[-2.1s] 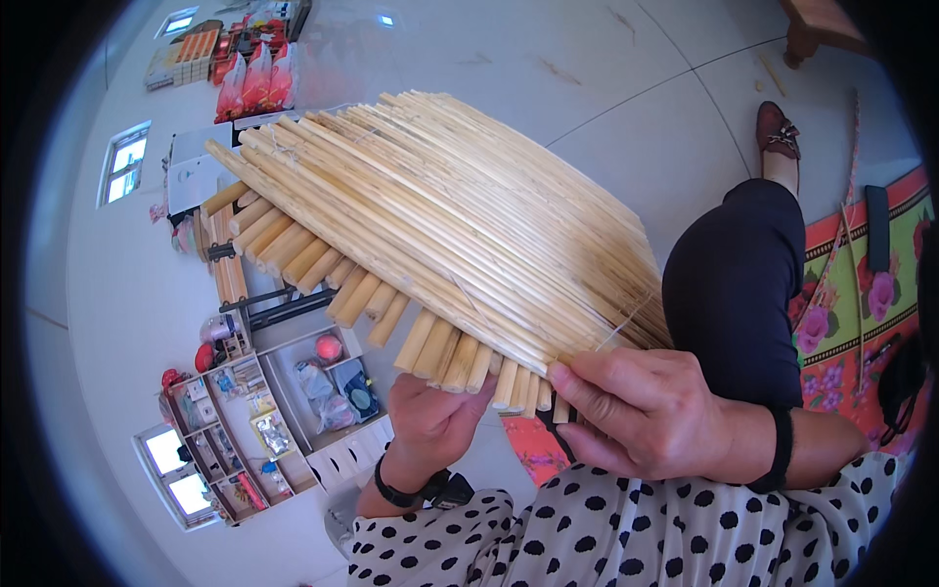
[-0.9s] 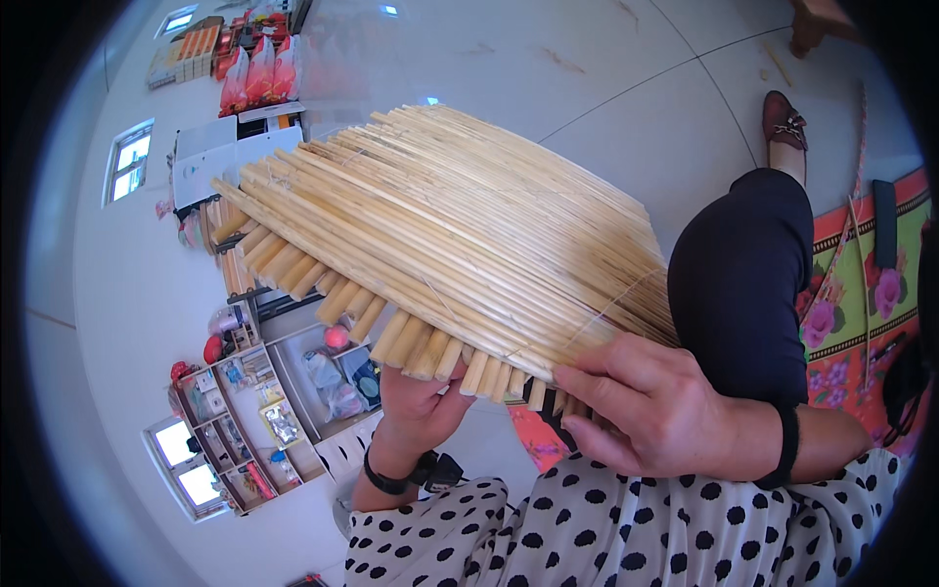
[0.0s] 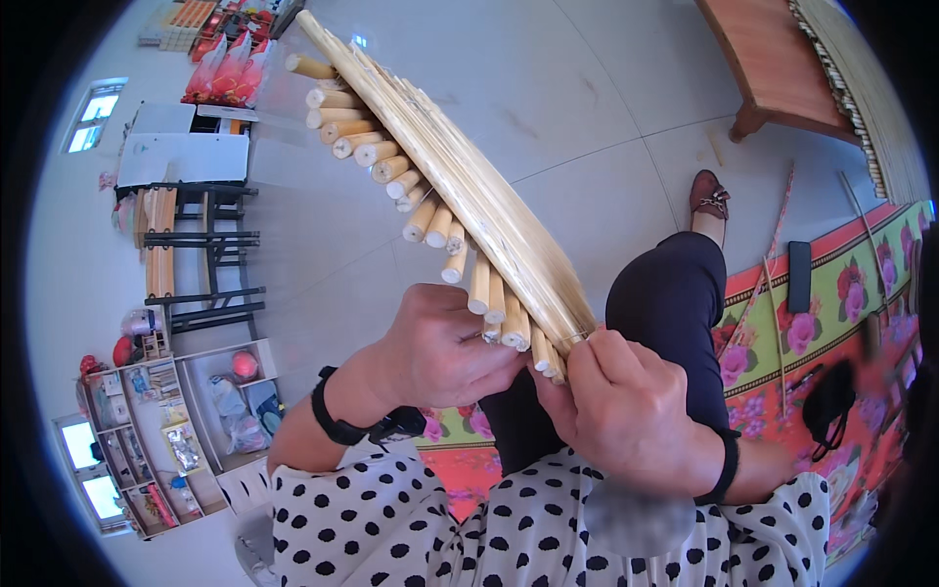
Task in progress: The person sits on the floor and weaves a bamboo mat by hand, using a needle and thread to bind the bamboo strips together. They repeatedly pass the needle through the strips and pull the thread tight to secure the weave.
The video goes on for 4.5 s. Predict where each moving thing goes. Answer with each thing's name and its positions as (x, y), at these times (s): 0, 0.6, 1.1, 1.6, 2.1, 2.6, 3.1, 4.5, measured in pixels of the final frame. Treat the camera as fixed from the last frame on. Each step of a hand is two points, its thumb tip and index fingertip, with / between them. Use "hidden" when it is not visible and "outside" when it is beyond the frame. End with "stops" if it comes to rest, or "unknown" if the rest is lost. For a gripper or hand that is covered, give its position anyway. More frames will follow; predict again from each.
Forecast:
bamboo stick mat: (458, 205) (528, 192) (531, 187) (566, 194) (547, 207) (542, 217) (550, 211) (562, 185)
needle with white thread: hidden (523, 347) (551, 346) (475, 380) (457, 397) (510, 383) (485, 317) hidden
left hand: (514, 346)/(514, 339) (508, 360)/(494, 329) (530, 363)/(546, 349) (449, 382)/(461, 386) (462, 380)/(466, 374) (516, 355)/(513, 346) (575, 374)/(570, 366) (568, 322)/(583, 298)
right hand: (544, 384)/(577, 379) (596, 346)/(621, 348) (602, 348)/(614, 338) (637, 324)/(655, 339) (655, 321)/(672, 312) (617, 397)/(619, 398) (662, 350)/(667, 343) (657, 312)/(667, 294)

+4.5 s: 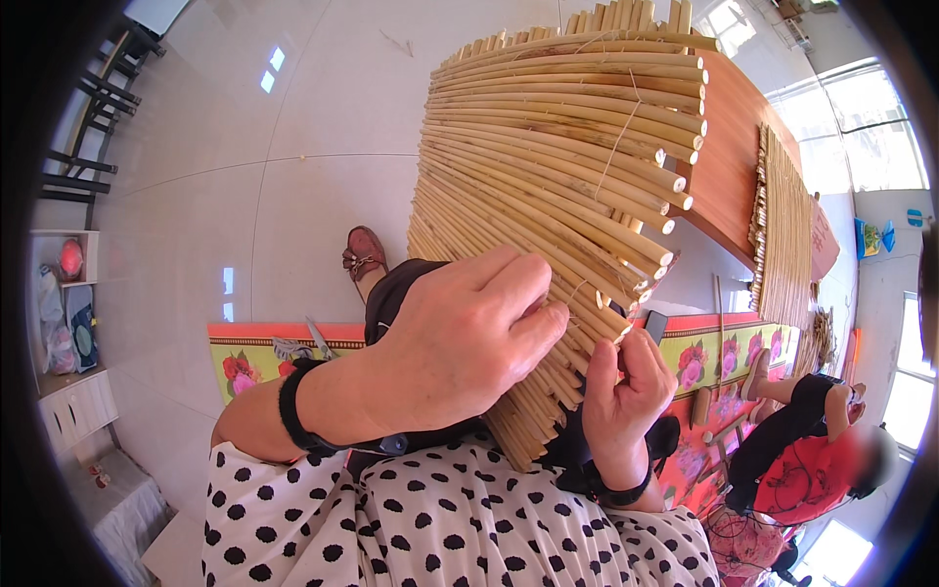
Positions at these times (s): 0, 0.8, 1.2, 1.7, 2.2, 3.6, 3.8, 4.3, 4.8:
bamboo stick mat: (546, 191) (552, 191) (553, 191) (484, 174) (379, 240) (471, 307) (467, 297) (472, 230) (452, 220)
needle with white thread: hidden hidden (420, 302) (475, 334) hidden (349, 362) (349, 362) (349, 362) hidden
left hand: (519, 326)/(554, 308) (526, 335)/(554, 313) (542, 341)/(558, 321) (448, 340)/(476, 325) (332, 397)/(327, 376) (416, 178)/(422, 112) (412, 213)/(410, 97) (387, 287)/(337, 116) (389, 300)/(334, 182)
right hand: (594, 339)/(603, 326) (592, 341)/(602, 316) (592, 343)/(601, 336) (493, 380)/(527, 317) (424, 430)/(432, 382) (442, 425)/(471, 370) (433, 421)/(459, 366) (441, 391)/(450, 358) (446, 437)/(457, 384)

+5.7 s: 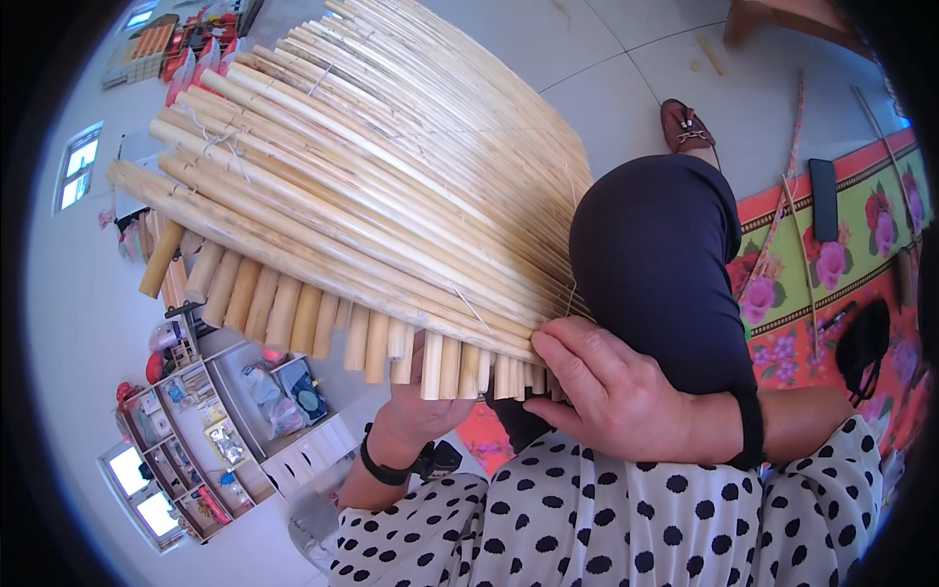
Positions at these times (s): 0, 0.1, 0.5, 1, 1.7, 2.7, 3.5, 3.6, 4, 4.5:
bamboo stick mat: (384, 205) (388, 200) (394, 194) (421, 192) (580, 68) stops
left hand: (478, 357)/(481, 329) (480, 355)/(486, 330) (482, 359)/(493, 337) (505, 356)/(512, 339) (585, 321)/(579, 309) (591, 324)/(586, 315) (596, 326)/(590, 318) stops
right hand: (546, 402)/(542, 337) (548, 399)/(547, 335) (549, 391)/(546, 338) (562, 381)/(561, 325) (647, 325)/(668, 307) (678, 315)/(689, 274) (657, 322)/(684, 294) (667, 320)/(686, 285) (672, 320)/(684, 276) (670, 320)/(684, 275)

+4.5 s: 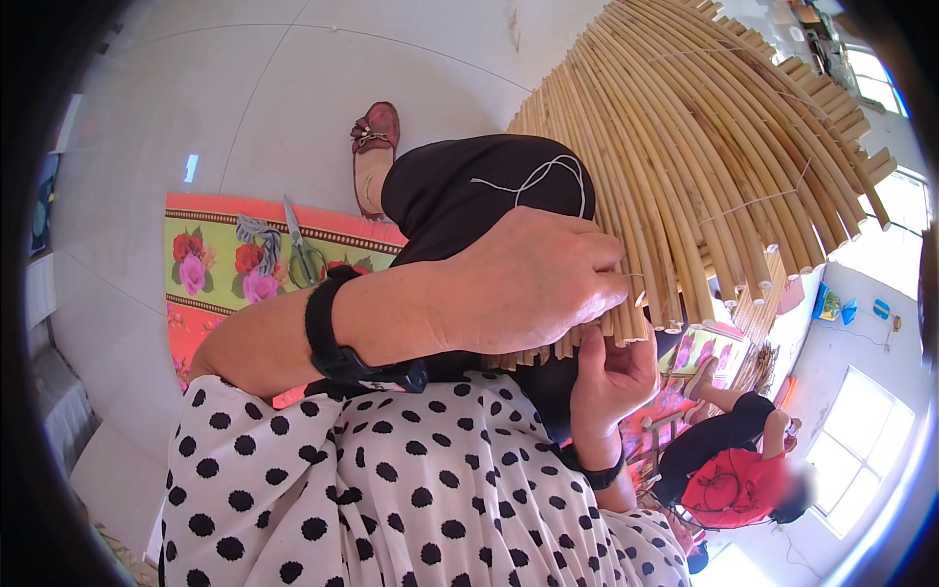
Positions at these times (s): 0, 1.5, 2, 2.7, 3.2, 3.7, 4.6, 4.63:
bamboo stick mat: (690, 170) (595, 73) (611, 70) stops
left hand: (580, 306)/(589, 298) (453, 262)/(457, 251) (438, 254)/(446, 251) (437, 253)/(447, 251) (449, 253)/(456, 250) (456, 254)/(467, 251) (446, 246)/(448, 242) (445, 247)/(447, 242)
right hand: (592, 325)/(620, 301) (489, 327)/(557, 280) (494, 332)/(563, 283) (494, 327)/(568, 277) (492, 329)/(564, 277) (490, 331)/(562, 279) (498, 336)/(556, 291) (498, 336)/(557, 291)

